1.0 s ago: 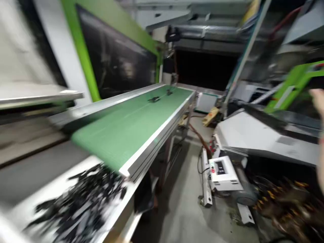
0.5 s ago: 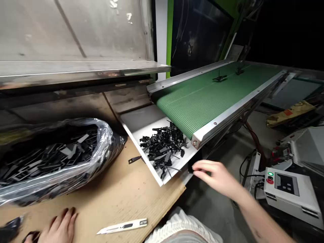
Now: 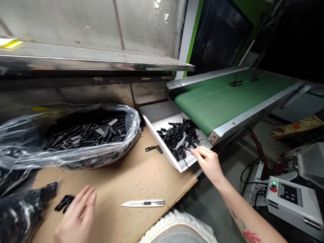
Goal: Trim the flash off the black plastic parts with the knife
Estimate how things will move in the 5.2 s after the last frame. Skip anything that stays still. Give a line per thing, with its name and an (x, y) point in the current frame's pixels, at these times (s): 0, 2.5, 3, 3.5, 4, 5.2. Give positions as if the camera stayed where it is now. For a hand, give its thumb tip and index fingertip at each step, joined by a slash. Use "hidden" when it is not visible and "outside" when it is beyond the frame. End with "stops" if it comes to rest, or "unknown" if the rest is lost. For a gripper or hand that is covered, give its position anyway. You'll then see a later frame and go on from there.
black plastic sprue with molded parts: hidden hidden (181, 151) (181, 152) (129, 231) (174, 184)

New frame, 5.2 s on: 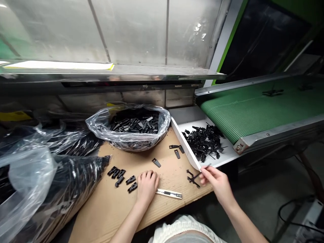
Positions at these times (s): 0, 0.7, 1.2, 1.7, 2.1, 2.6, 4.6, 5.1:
black plastic sprue with molded parts: hidden hidden hidden (201, 137) (183, 144) (128, 179) hidden hidden

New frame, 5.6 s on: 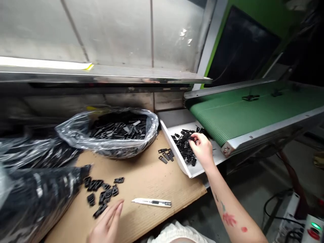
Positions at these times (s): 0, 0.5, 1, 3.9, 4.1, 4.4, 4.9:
black plastic sprue with molded parts: (186, 142) (133, 195) (126, 184) hidden hidden hidden hidden
black plastic sprue with molded parts: hidden hidden hidden (200, 151) (173, 157) (125, 183) (142, 179)
left hand: (120, 208)/(122, 204) (129, 198)/(128, 188) (124, 197)/(125, 186) unknown
right hand: (186, 143)/(185, 140) (136, 197)/(136, 193) (120, 197)/(120, 193) (205, 146)/(204, 146) (180, 155)/(176, 156) (124, 178)/(125, 173) (138, 179)/(139, 176)

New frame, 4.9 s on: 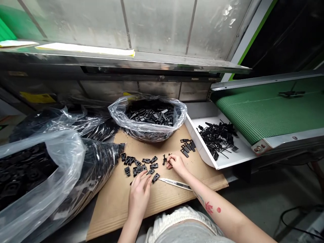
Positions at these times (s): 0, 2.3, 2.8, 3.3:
black plastic sprue with molded parts: hidden (222, 134) (211, 132) (163, 160)
right hand: (164, 160)/(163, 158) (227, 125)/(226, 123) (217, 129)/(212, 129) (160, 165)/(160, 160)

